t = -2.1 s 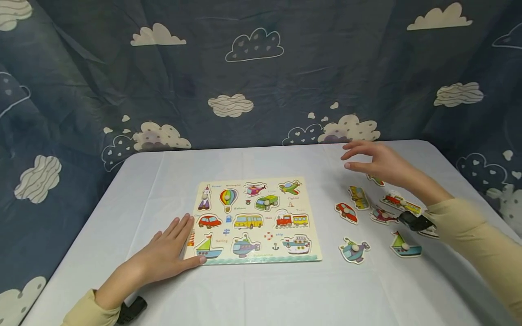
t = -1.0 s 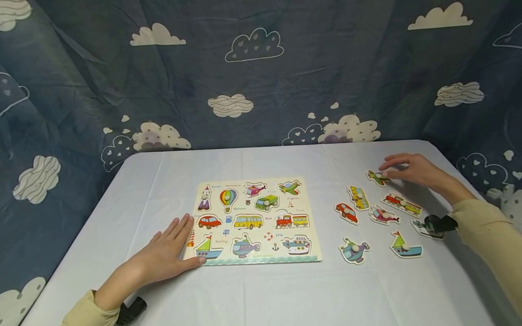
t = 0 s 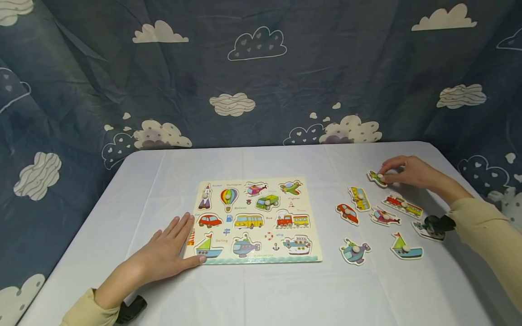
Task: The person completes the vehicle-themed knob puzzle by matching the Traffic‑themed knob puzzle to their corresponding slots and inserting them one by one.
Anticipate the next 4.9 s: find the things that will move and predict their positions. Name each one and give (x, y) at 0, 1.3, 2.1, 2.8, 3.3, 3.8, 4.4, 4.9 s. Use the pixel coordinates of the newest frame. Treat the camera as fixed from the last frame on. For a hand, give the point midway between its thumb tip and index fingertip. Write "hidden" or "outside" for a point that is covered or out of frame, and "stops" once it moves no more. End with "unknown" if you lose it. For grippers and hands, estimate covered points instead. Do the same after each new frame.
green airplane puzzle piece: (377, 178) (338, 179) (302, 181) (290, 188) stops
right hand: (384, 177) (347, 178) (312, 180) (297, 187) (298, 187) (308, 179) (339, 180) (360, 185)

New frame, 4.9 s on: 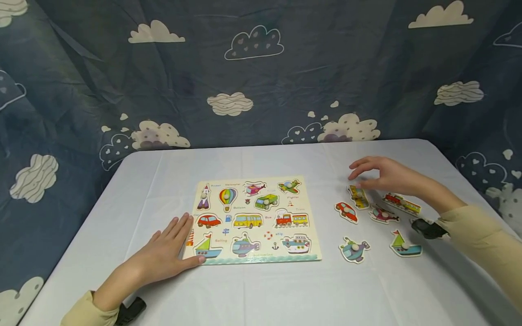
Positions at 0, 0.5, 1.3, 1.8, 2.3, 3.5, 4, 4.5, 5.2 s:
pink helicopter puzzle piece: (384, 215) (384, 215) (383, 215) (382, 215) (381, 213) (319, 193) (302, 189) (291, 185) (268, 180)
right hand: (358, 184) (377, 198) (389, 216) (390, 217) (389, 215) (328, 195) (312, 189) (301, 185) (278, 180)

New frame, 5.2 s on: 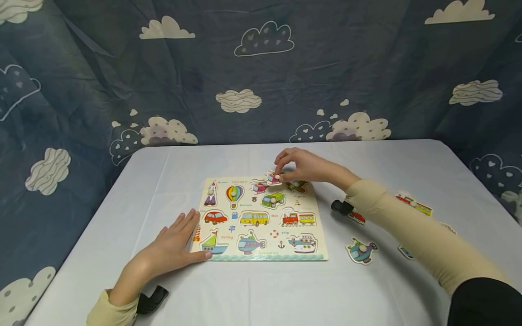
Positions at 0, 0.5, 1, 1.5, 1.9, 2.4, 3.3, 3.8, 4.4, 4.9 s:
pink helicopter puzzle piece: (275, 178) (261, 185) stops
right hand: (286, 178) (272, 182) (270, 186) (275, 179) (295, 174) (327, 178) (373, 191) (375, 196) stops

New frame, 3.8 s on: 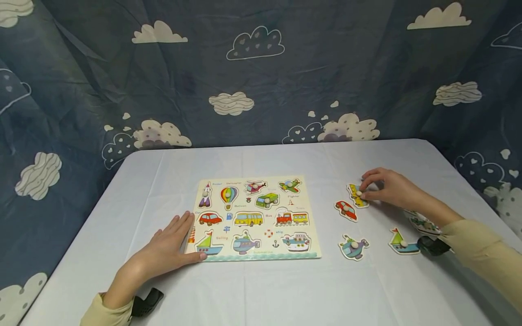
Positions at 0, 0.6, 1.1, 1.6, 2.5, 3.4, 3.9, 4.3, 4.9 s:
yellow bus puzzle piece: (357, 195) (357, 195) (356, 195) (350, 195) (313, 199) (273, 210) (255, 218) (248, 218) (248, 219)
right hand: (365, 194) (363, 196) (363, 196) (357, 195) (321, 198) (281, 208) (264, 215) (258, 216) (256, 214)

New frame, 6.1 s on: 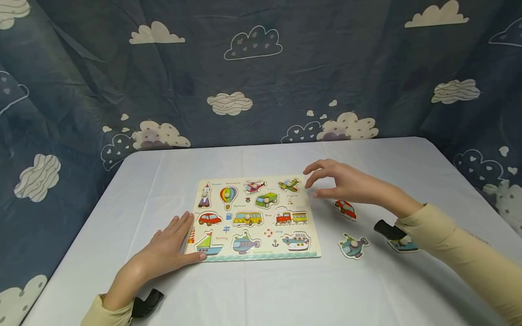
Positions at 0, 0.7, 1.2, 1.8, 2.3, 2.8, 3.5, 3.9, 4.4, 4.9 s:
red car puzzle piece: (346, 209) (346, 209) (345, 209) (345, 209) (344, 207) (331, 206) (307, 206) (294, 207) (275, 210) (252, 212)
right hand: (317, 193) (349, 200) (354, 208) (351, 209) (351, 208) (338, 207) (315, 206) (301, 208) (283, 209) (261, 211)

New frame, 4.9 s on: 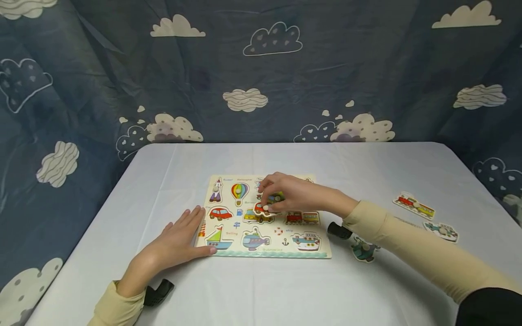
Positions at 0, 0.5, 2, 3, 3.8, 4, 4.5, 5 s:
red car puzzle piece: (265, 210) (247, 208) (220, 214) stops
right hand: (273, 209) (257, 208) (227, 213) (259, 198) (313, 191) (331, 191) (374, 206) (420, 223)

